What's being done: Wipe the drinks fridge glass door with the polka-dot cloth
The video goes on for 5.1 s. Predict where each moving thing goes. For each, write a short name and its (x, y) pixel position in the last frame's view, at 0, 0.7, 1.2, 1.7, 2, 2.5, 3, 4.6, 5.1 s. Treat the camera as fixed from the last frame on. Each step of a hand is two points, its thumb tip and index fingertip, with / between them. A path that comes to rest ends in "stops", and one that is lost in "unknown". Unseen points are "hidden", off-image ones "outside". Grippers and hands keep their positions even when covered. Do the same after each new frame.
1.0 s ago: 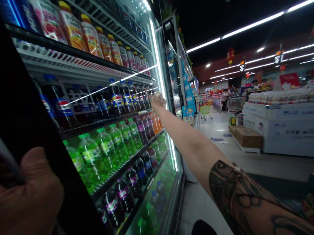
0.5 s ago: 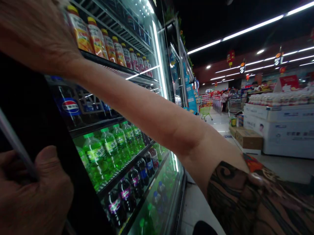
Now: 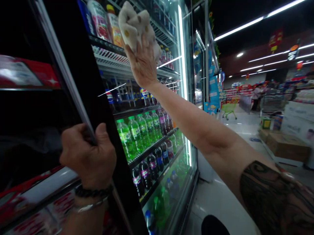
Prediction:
white polka-dot cloth: hidden (148, 63) (145, 141) (180, 121) (142, 176) (177, 111) (181, 129) (126, 224) (186, 137)
drinks fridge glass door: (150, 114) (152, 129) (153, 126) (153, 128) (153, 126) (154, 127) stops
left hand: (106, 129)/(90, 127) (100, 129)/(95, 129) (100, 129)/(94, 130) (99, 129)/(95, 130) (98, 129)/(93, 130) (98, 129)/(94, 132) (98, 128)/(94, 131) (99, 129)/(96, 131) (101, 129)/(96, 133)

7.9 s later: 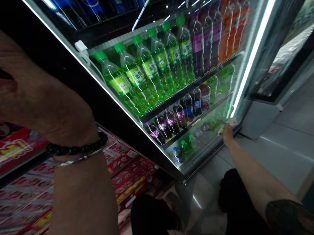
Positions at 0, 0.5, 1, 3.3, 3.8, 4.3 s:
drinks fridge glass door: hidden hidden (159, 100) hidden hidden (171, 114)

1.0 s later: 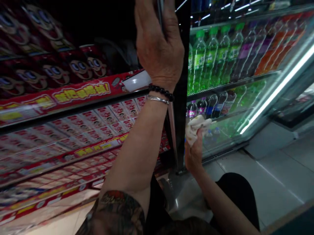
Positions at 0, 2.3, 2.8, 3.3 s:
drinks fridge glass door: (228, 75) hidden hidden (217, 94)
right hand: (186, 142)/(194, 130) (179, 167)/(174, 164) unknown

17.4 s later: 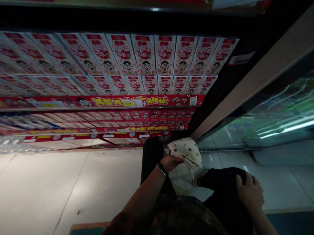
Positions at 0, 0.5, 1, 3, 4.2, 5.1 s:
white polka-dot cloth: hidden (182, 166) (178, 167) (206, 162) (179, 149) (153, 164)
right hand: (239, 176)/(248, 173) (195, 169)/(196, 165) (182, 175)/(179, 170) (216, 156)/(215, 157) unknown

